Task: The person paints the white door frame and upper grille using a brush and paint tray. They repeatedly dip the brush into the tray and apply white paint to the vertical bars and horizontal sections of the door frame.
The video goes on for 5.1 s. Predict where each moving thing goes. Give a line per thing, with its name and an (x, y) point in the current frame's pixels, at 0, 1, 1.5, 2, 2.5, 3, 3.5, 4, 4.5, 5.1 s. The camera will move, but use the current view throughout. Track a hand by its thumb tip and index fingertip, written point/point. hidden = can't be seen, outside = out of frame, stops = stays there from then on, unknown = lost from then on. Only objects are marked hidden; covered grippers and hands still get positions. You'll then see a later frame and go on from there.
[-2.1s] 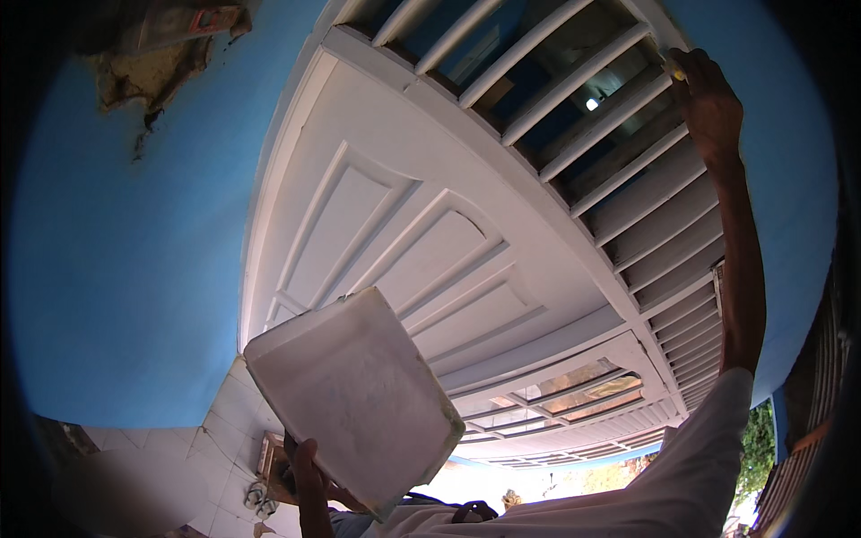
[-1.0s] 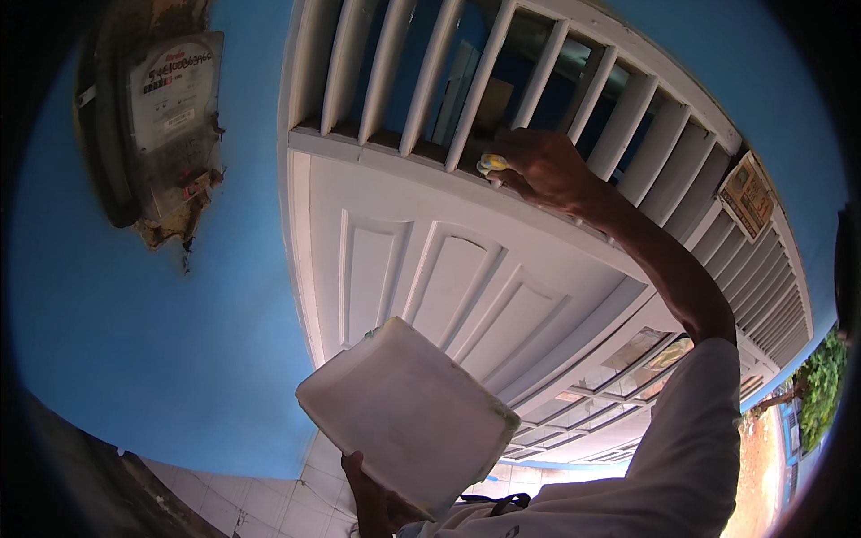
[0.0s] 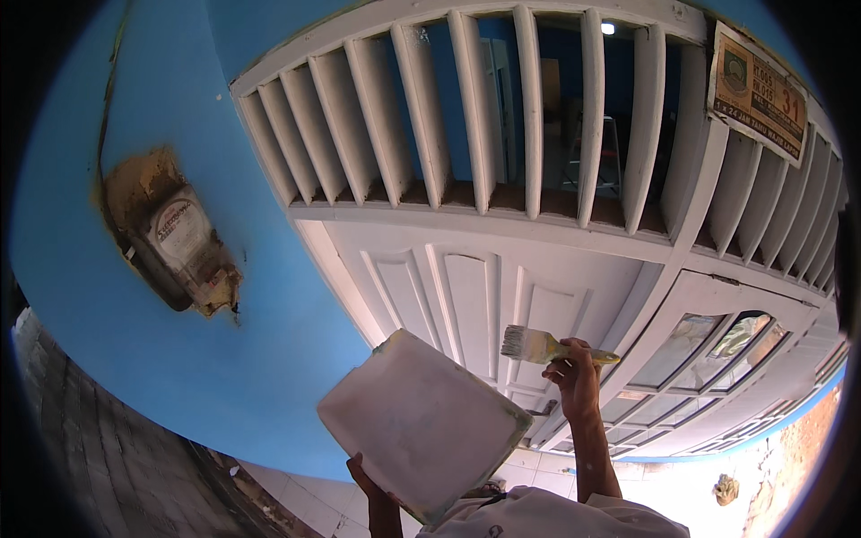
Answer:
white rectangular paint tray: (422, 425) hidden hidden hidden (404, 419) (409, 417) (404, 416) (415, 416) (427, 411) (422, 412)
yellow-handled paintbrush: (554, 350) (688, 203) (666, 94) (678, 112) (670, 118) (676, 82) (670, 115) (641, 174) (429, 371) (464, 379)
right hand: (575, 347)/(564, 344) (675, 257)/(690, 228) (667, 116)/(671, 108) (673, 138)/(681, 125) (674, 137)/(668, 132) (673, 98)/(667, 98) (672, 137)/(679, 123) (646, 239)/(652, 200) (455, 381)/(444, 371) (491, 376)/(485, 379)

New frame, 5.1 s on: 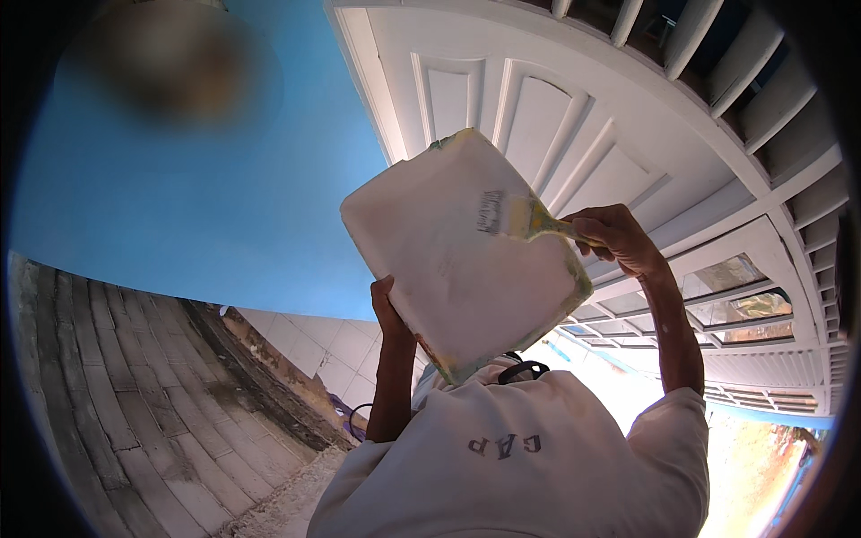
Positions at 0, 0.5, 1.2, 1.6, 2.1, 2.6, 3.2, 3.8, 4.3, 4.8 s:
white rectangular paint tray: (464, 250) (447, 250) (438, 259) (445, 254) (443, 249) (445, 249) (441, 250) stops
yellow-handled paintbrush: (538, 221) (770, 143) hidden hidden hidden hidden hidden hidden hidden hidden
left hand: (387, 276)/(404, 263) (369, 274)/(384, 250) (356, 282)/(376, 256) (363, 275)/(382, 249) (362, 271)/(381, 247) (364, 270)/(385, 244) (360, 272)/(380, 248) (359, 273)/(377, 250) stops
right hand: (574, 226)/(560, 227) (774, 193)/(753, 160) unknown

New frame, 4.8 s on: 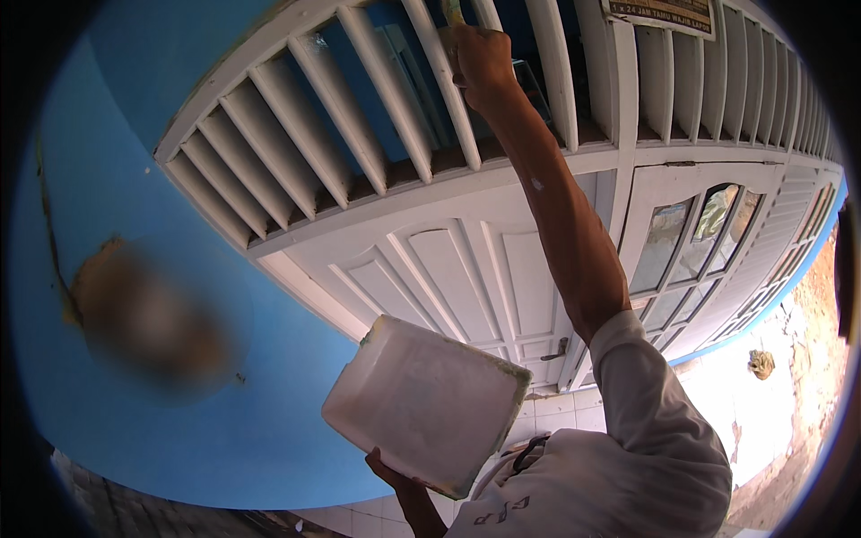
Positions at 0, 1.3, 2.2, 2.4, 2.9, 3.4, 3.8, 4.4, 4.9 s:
white rectangular paint tray: (426, 405) (422, 409) (418, 410) (421, 408) (421, 412) (416, 413) (416, 409) (415, 412) (408, 413)
yellow-handled paintbrush: (453, 13) (398, 57) (427, 71) (410, 64) (395, 29) (394, 35) (403, 24) (403, 30) (376, 158)
left hand: (374, 450)/(384, 429) (370, 456)/(378, 434) (372, 458)/(379, 435) (374, 455)/(382, 435) (374, 460)/(382, 440) (371, 461)/(381, 441) (371, 456)/(380, 435) (369, 460)/(377, 438) (359, 462)/(369, 442)
right hand: (452, 28)/(442, 39) (400, 82)/(394, 98) (428, 111)/(438, 103) (419, 91)/(421, 101) (398, 66)/(401, 67) (397, 61)/(396, 59) (399, 50)/(394, 55) (399, 57)/(393, 50) (407, 192)/(388, 185)

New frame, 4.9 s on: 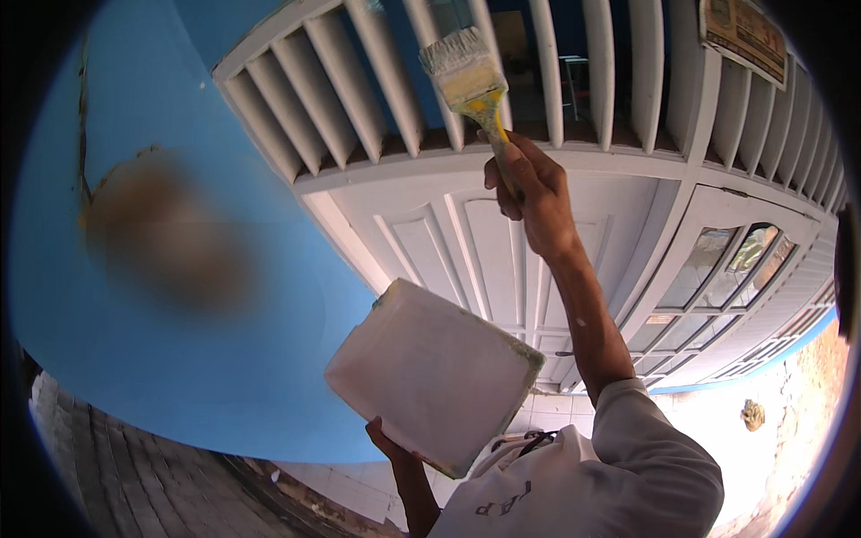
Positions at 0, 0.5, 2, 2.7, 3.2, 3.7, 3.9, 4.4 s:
white rectangular paint tray: (433, 377) (447, 366) (458, 396) (452, 399) (452, 396) (449, 392) stops
yellow-handled paintbrush: (483, 108) (446, 329) (507, 148) (450, 30) outside (449, 6) (458, 24) (468, 16)
left hand: (373, 418)/(386, 400) (393, 406)/(407, 389) (414, 450)/(425, 442) (405, 447)/(420, 437) (405, 441)/(418, 433) (404, 433)/(417, 423) (404, 431)/(416, 419) (402, 431)/(413, 415)
right hand: (511, 147)/(486, 138) (477, 328)/(461, 323) (522, 189)/(509, 171) (462, 52)/(453, 72) (451, 24)/(444, 38) (456, 28)/(448, 40) (464, 48)/(453, 58) (471, 46)/(460, 47)

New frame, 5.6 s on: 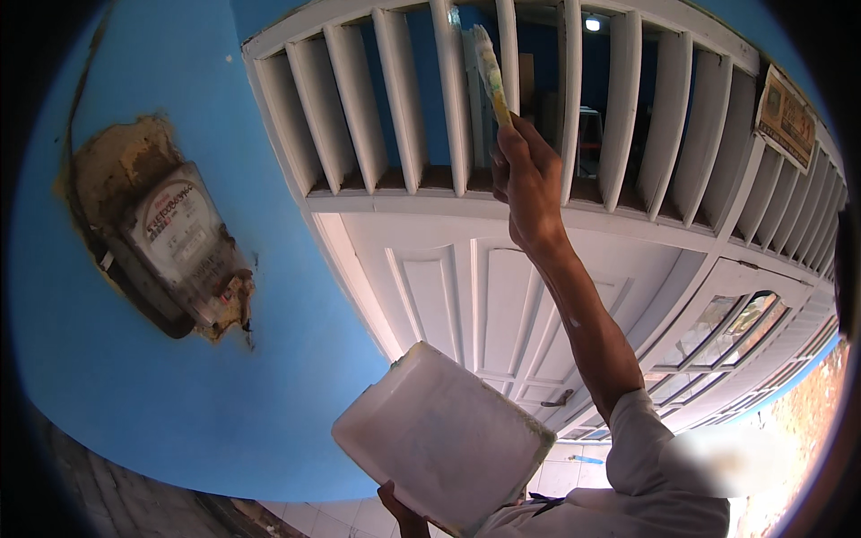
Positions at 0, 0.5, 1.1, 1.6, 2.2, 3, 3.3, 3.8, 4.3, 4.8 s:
yellow-handled paintbrush: (495, 87) (465, 43) (479, 47) (491, 73) (475, 77) (480, 41) (480, 45) (488, 62) (519, 159) (449, 383)
right hand: (510, 125)/(494, 121) (462, 72)/(453, 70) (474, 86)/(468, 81) (492, 103)/(476, 93) (486, 103)/(473, 118) (481, 53)/(471, 62) (479, 76)/(466, 94) (498, 97)/(478, 100) (531, 218)/(528, 200) (480, 392)/(465, 382)

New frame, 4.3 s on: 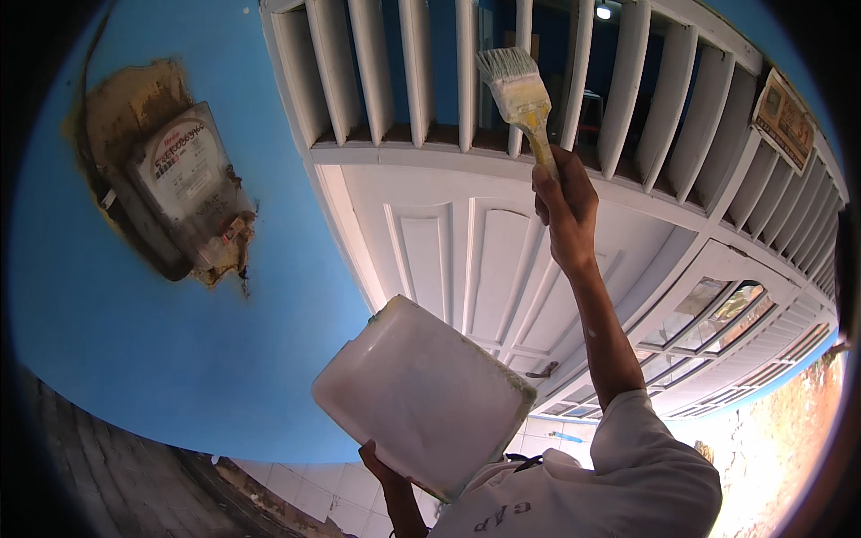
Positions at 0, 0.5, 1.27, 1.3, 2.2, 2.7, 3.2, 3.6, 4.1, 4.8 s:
white rectangular paint tray: (422, 397) (431, 391) (445, 397) (445, 398) (424, 416) (419, 410) (418, 404) stops
yellow-handled paintbrush: (530, 118) (446, 335) (475, 390) (474, 385) (437, 25) (439, 23) (441, 18) (449, 3) stops
left hand: (370, 442)/(377, 422) (384, 435)/(392, 415) (403, 435)/(409, 423) (400, 436)/(406, 421) (387, 469)/(389, 447) (380, 460)/(385, 439) (378, 452)/(384, 432) stops
right hand: (539, 172)/(536, 157) (476, 346)/(461, 335) (490, 381)/(476, 376) (491, 374)/(478, 370) (428, 41)/(431, 53) (431, 37)/(432, 48) (437, 34)/(434, 42) (438, 21)/(434, 29) stops

